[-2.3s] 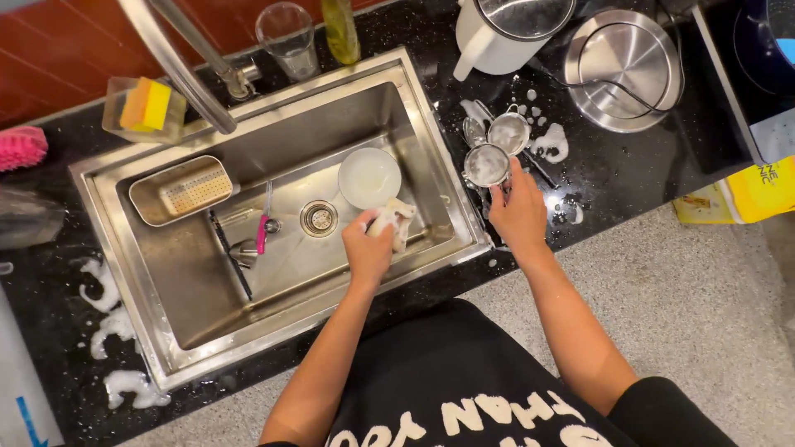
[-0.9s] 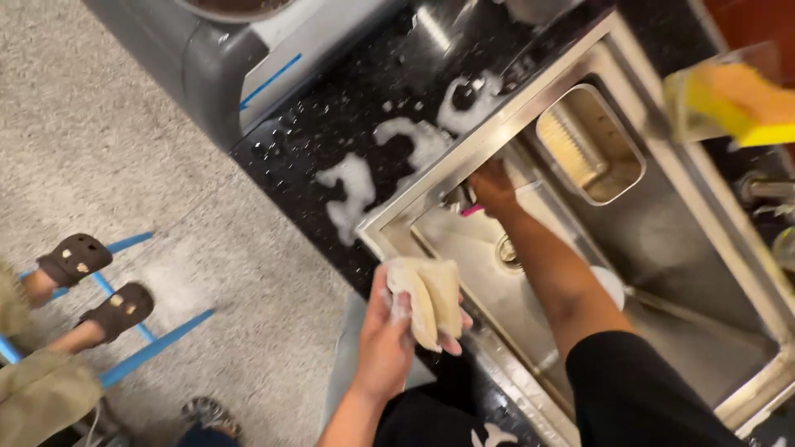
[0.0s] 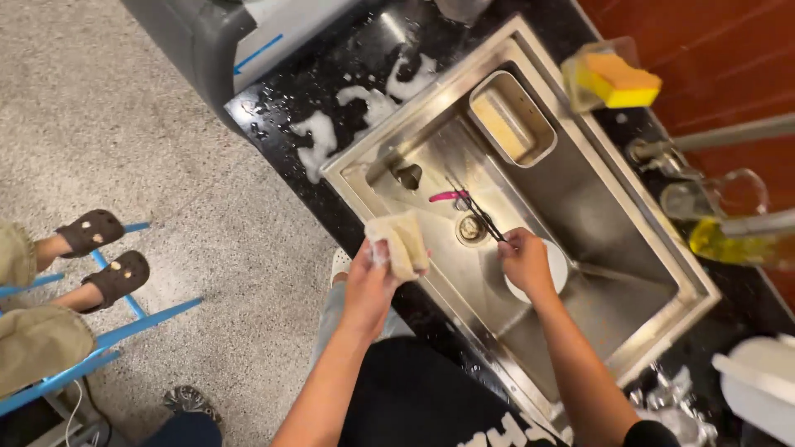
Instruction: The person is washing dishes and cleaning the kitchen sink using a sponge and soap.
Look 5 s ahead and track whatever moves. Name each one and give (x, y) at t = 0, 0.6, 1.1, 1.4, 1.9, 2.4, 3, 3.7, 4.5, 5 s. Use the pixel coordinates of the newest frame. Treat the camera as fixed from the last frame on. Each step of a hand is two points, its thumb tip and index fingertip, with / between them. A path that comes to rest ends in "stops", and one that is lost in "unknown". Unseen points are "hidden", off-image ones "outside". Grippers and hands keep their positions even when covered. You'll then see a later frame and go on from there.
soapy beige sponge cloth: (399, 243) (480, 193) (451, 246) (345, 267) (283, 345) (254, 394) outside (266, 435) (276, 338) (473, 295)
long thin metal tongs: (477, 211) (477, 272) (437, 216) (352, 232) (295, 293) (253, 344) (227, 397) (278, 387) (384, 327) (611, 373)
left hand: (379, 239)/(398, 225) (476, 200)/(490, 187) (449, 240)/(463, 229) (335, 260)/(349, 247) (274, 343)/(281, 327) (246, 402)/(245, 386) outside/(217, 439) (253, 442)/(252, 420) (266, 346)/(272, 320) (468, 299)/(479, 276)
right hand: (502, 247)/(506, 242) (487, 314)/(488, 313) (455, 290)/(445, 295) (379, 319)/(370, 316) (341, 364)/(335, 366) (300, 416)/(304, 430) outside (337, 428)/(347, 442) (439, 388)/(433, 397) (586, 440)/(568, 437)

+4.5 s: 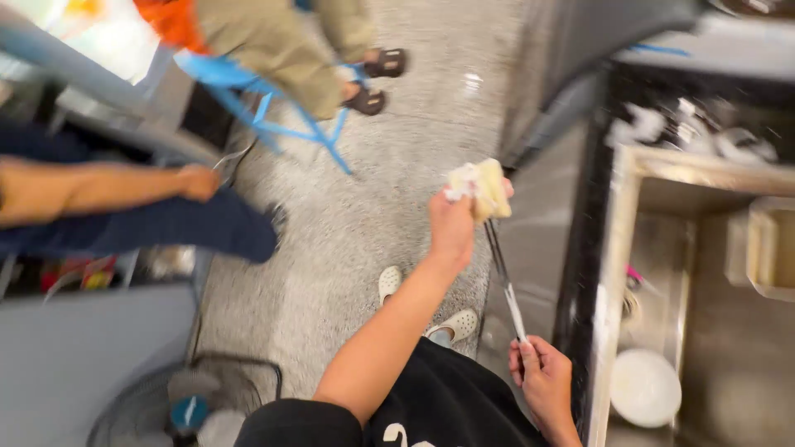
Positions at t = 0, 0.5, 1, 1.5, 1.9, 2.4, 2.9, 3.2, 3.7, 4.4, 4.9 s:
soapy beige sponge cloth: (481, 187) (621, 289) (632, 395) (581, 366) (561, 291) (498, 223) (531, 196) (675, 216) (633, 212) (436, 223) (375, 271)
long thin metal tongs: (502, 271) outside outside outside hidden hidden hidden hidden hidden hidden hidden
small steel measuring cup: (588, 222) (588, 222) (588, 222) (588, 222) (588, 222) (565, 220) (616, 235) (627, 259) (601, 236) (449, 218) (392, 260)
left hand: (472, 187)/(488, 174) (617, 286)/(636, 279) (633, 391)/(648, 392) (582, 360)/(594, 365) (559, 277)/(576, 288) (488, 214)/(500, 212) (521, 204)/(522, 188) (664, 229)/(673, 191) (636, 221)/(639, 211) (441, 217)/(445, 210) (380, 267)/(381, 255)
right hand: (524, 342)/(511, 346) outside outside outside (659, 359)/(657, 361) (577, 216)/(590, 220) (656, 219)/(656, 221) (695, 247)/(700, 235) (656, 233)/(671, 217) (460, 240)/(464, 224) (393, 287)/(381, 261)

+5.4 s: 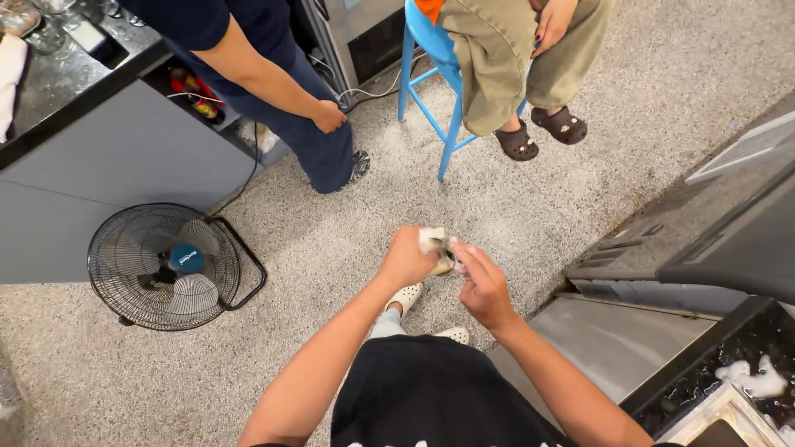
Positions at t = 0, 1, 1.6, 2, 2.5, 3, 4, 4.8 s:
soapy beige sponge cloth: (434, 245) (468, 233) (494, 244) (524, 256) (604, 289) (610, 281) (403, 324) (317, 361)
small steel measuring cup: (443, 256) (479, 241) (504, 253) (514, 285) (537, 289) (562, 293) (434, 300) (358, 338)
left hand: (435, 249)/(435, 243) (468, 239)/(471, 234) (492, 250)/(491, 244) (513, 271)/(523, 258) (581, 299)/(622, 282) (594, 307)/(622, 270) (393, 354)/(408, 318) (317, 387)/(332, 364)
right hand: (472, 267)/(455, 242) (481, 272)/(489, 270) (496, 275)/(497, 276) (530, 297)/(530, 296) (589, 321)/(580, 324) (586, 311)/(573, 318) (434, 329)/(430, 339) (350, 375)/(349, 384)

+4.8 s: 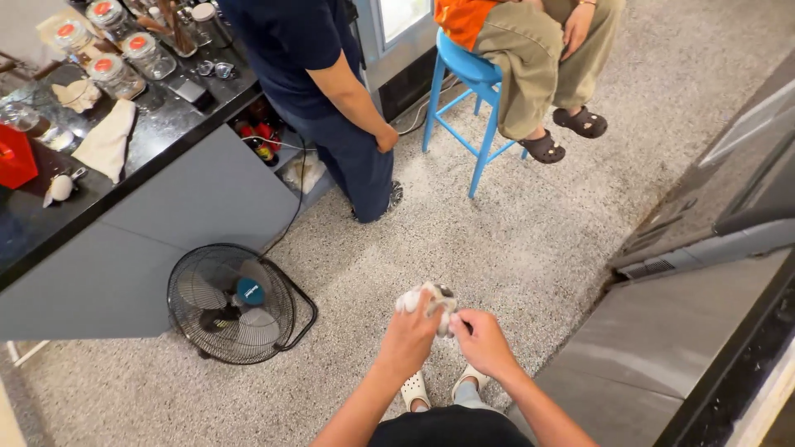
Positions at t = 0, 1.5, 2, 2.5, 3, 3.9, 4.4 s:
soapy beige sponge cloth: (425, 304) (538, 250) (584, 238) (726, 363) outside outside outside
small steel measuring cup: (441, 302) (551, 249) (596, 246) (735, 380) outside outside outside
left hand: (426, 328)/(440, 304) (534, 267)/(542, 259) (577, 246)/(588, 241) (706, 359)/(724, 368) (783, 427)/outside outside outside
right hand: (452, 320)/(450, 330) (556, 268)/(545, 279) (594, 259)/(581, 266) (712, 395)/(686, 385) outside outside outside

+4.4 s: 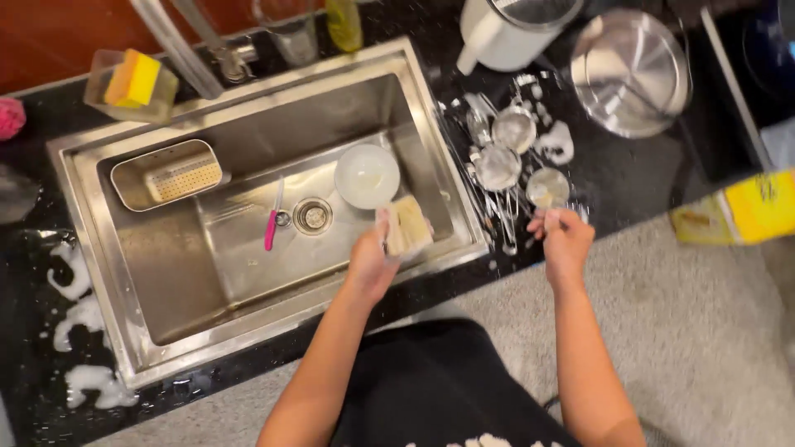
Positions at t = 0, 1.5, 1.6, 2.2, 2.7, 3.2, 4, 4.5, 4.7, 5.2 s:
soapy beige sponge cloth: (406, 227) outside (150, 444) outside outside outside outside outside outside outside
small steel measuring cup: (547, 189) hidden hidden hidden hidden hidden hidden hidden hidden (557, 216)
small metal jigger: (282, 219) (284, 235) (289, 224) (210, 305) (256, 426) (277, 429) (277, 426) hidden hidden hidden
left hand: (379, 213)/(411, 211) outside/(119, 437) outside/(147, 434) outside outside outside outside outside outside outside
right hand: (546, 215)/(536, 219) (235, 256)/(242, 263) (246, 246)/(254, 252) (166, 377)/(144, 372) outside outside outside outside outside (255, 443)/(247, 437)

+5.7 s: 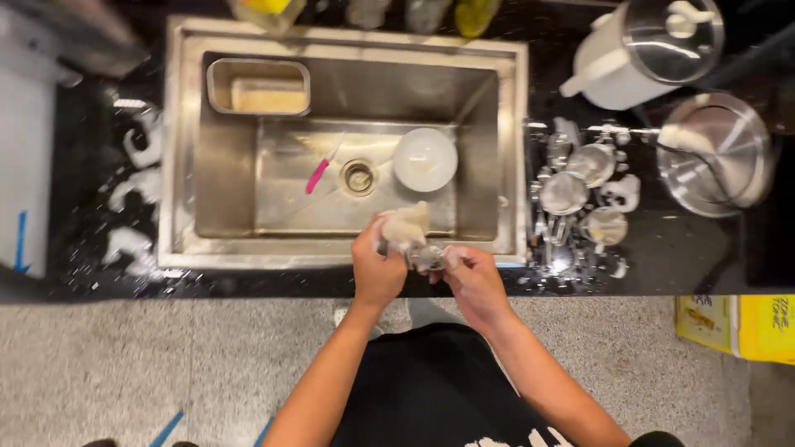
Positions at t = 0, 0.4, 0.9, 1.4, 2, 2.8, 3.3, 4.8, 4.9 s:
soapy beige sponge cloth: (405, 227) (465, 217) (450, 221) (214, 224) (159, 253) (286, 174) (315, 152) (270, 176) (273, 177)
small metal jigger: (429, 258) (577, 231) (568, 222) hidden hidden hidden hidden hidden hidden
pink-handled knife: (324, 165) (324, 165) (324, 165) (324, 165) (324, 159) (355, 189) (360, 193) (386, 210) (387, 203)
left hand: (401, 239)/(404, 216) (465, 227)/(465, 205) (449, 232)/(447, 212) (206, 236)/(215, 218) (152, 267)/(158, 254) (285, 168)/(294, 165) (313, 144)/(322, 140) (249, 167)/(273, 153) (255, 171)/(276, 155)
right hand: (450, 252)/(438, 261) (577, 228)/(571, 232) (553, 222)/(562, 211) (329, 190)/(332, 197) (281, 174)/(292, 182) (330, 206)/(340, 223) (350, 222)/(349, 237) (376, 242)/(371, 254) (375, 239)/(370, 251)

